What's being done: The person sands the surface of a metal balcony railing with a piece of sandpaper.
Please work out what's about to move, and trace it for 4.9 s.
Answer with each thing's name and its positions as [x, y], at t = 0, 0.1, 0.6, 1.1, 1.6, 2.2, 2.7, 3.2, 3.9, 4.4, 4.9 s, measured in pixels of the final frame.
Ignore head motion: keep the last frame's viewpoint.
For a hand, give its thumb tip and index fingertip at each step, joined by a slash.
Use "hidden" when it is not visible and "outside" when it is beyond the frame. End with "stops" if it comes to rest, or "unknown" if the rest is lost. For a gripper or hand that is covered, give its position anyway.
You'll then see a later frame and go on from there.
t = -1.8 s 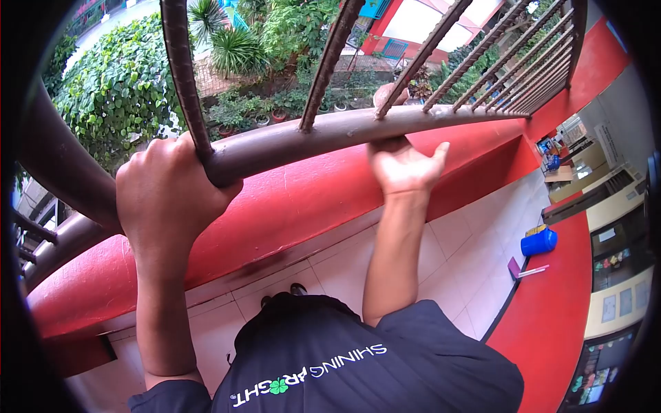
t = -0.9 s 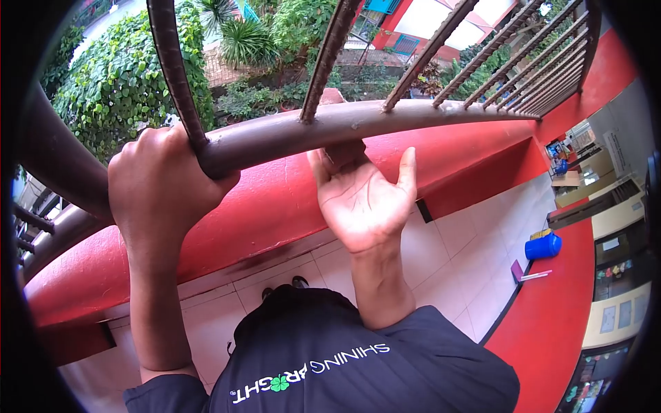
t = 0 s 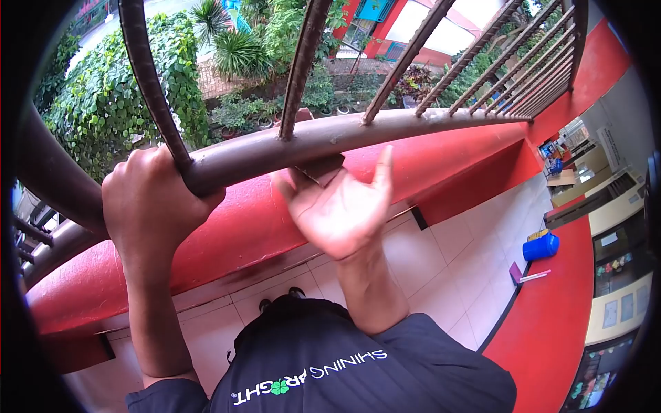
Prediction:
brown piece of sandpaper: [318, 165] [397, 143] [402, 142] [341, 156] [243, 184] [198, 208] [149, 224] [257, 185] [389, 119] [366, 128] [358, 128]
left hand: [206, 182]/[178, 173] [207, 184]/[177, 171] [204, 187]/[175, 171] [191, 185]/[168, 152] [120, 216]/[94, 212] [114, 223]/[89, 203] [135, 237]/[97, 167] [134, 243]/[92, 165] [166, 199]/[139, 145] [146, 184]/[138, 165] [149, 185]/[138, 164]
right hand: [427, 144]/[368, 108] [422, 151]/[360, 115] [437, 147]/[379, 113] [422, 138]/[353, 108] [357, 152]/[271, 119] [319, 156]/[253, 124] [226, 194]/[167, 160] [293, 166]/[274, 128] [369, 163]/[379, 118] [346, 175]/[343, 132] [362, 150]/[349, 116]

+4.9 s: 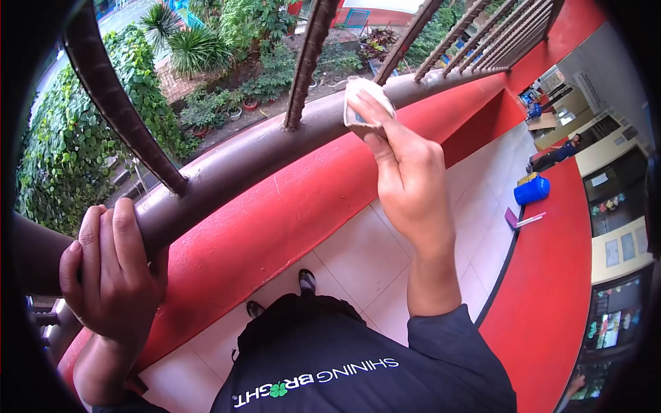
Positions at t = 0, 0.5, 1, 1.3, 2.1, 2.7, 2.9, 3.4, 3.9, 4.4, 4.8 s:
brown piece of sandpaper: [368, 103] [505, 124] [402, 84] [390, 85] [339, 91] [348, 85] [341, 83] [342, 81] [342, 85] [347, 87] [346, 92]
left hand: [141, 221]/[121, 200] [151, 227]/[120, 200] [184, 203]/[153, 181] [170, 201]/[141, 188] [166, 190]/[156, 192] [157, 191]/[155, 204] [157, 192]/[155, 204] [161, 195]/[162, 203] [160, 189]/[162, 201] [165, 189]/[163, 194] [175, 189]/[161, 186]
right hand: [375, 127]/[356, 92] [521, 151]/[508, 130] [429, 88]/[413, 85] [410, 94]/[382, 81] [349, 102]/[353, 105] [351, 88]/[356, 88] [350, 93]/[357, 98] [348, 86]/[355, 89] [349, 91]/[356, 95] [345, 84]/[363, 92] [345, 99]/[355, 103]

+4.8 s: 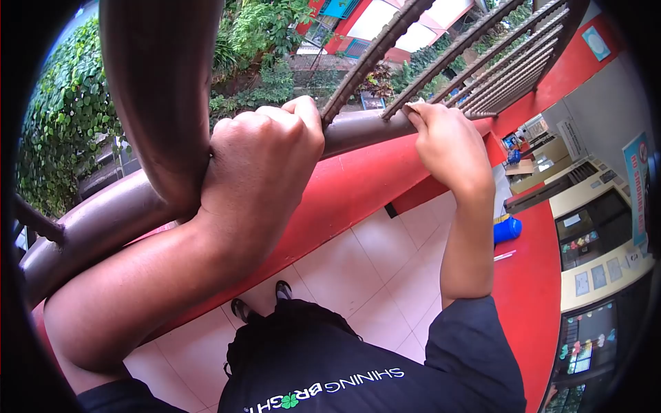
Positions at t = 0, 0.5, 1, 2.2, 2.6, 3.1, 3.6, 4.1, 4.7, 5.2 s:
brown piece of sandpaper: [411, 108] [410, 102] [474, 175] [459, 180] [410, 103] stops
right hand: [413, 112]/[412, 117] [414, 105]/[418, 112] [503, 174]/[486, 163] [458, 179]/[453, 162] [411, 107]/[406, 105] [410, 126]/[401, 113] [406, 93]/[404, 105] [409, 96]/[408, 107] [404, 96]/[410, 108] [405, 95]/[409, 113]

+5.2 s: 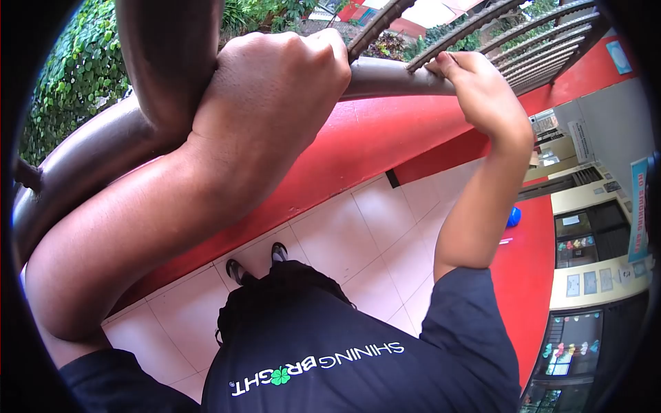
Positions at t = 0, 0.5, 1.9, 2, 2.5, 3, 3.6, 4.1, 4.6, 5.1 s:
brown piece of sandpaper: [434, 64] [436, 67] [434, 86] [445, 75] [437, 70] [428, 71] [435, 78] [450, 93] [485, 118] [436, 76]
left hand: [307, 69]/[298, 61] [303, 66]/[302, 67] [311, 83]/[301, 64] [317, 92]/[302, 43] [314, 84]/[300, 51] [307, 92]/[299, 51] [303, 99]/[289, 69] [311, 97]/[296, 66] [301, 96]/[285, 60] [311, 91]/[298, 49]
right hand: [434, 54]/[434, 74] [442, 55]/[437, 67] [431, 103]/[430, 79] [450, 84]/[443, 68] [453, 69]/[436, 60] [432, 82]/[429, 66] [437, 109]/[453, 75] [439, 116]/[444, 87] [486, 126]/[479, 107] [442, 87]/[439, 66]

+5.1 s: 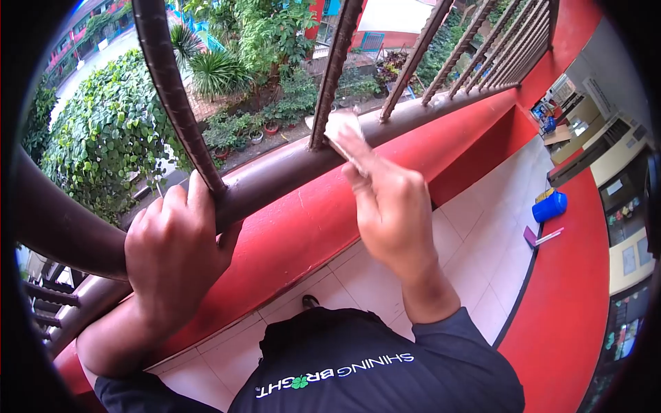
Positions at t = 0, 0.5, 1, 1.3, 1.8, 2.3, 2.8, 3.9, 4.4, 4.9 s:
brown piece of sandpaper: [346, 136] [478, 169] [366, 124] [297, 171] [285, 171] [305, 164] [438, 143] [361, 122] [266, 158] [258, 176]
left hand: [224, 208]/[196, 180] [218, 204]/[196, 188] [225, 207]/[198, 181] [222, 197]/[199, 186] [213, 194]/[200, 202] [203, 195]/[198, 207] [168, 297]/[126, 313] [142, 274]/[109, 266] [187, 279]/[164, 277] [170, 203]/[171, 214]
right hand: [357, 147]/[347, 120] [483, 180]/[467, 172] [358, 154]/[365, 122] [293, 207]/[301, 168] [294, 212]/[277, 168] [307, 201]/[293, 149] [436, 157]/[427, 133] [380, 144]/[367, 128] [322, 202]/[278, 151] [283, 205]/[244, 168]

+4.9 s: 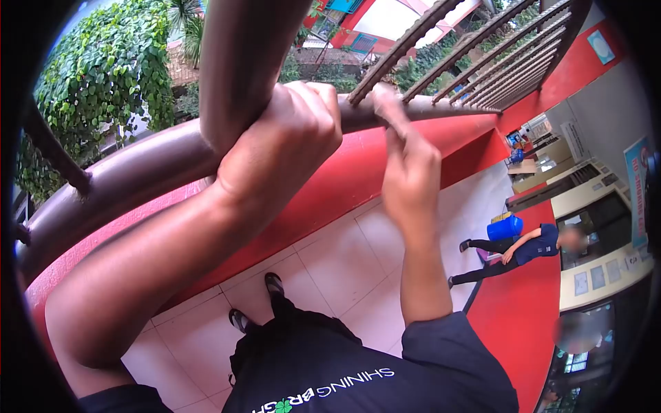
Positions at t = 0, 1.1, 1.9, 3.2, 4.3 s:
brown piece of sandpaper: [386, 101] [372, 132] [446, 130] [386, 126] [387, 91]
right hand: [395, 129]/[380, 92] [389, 149]/[369, 109] [434, 131]/[436, 116] [396, 134]/[375, 103] [387, 113]/[391, 90]

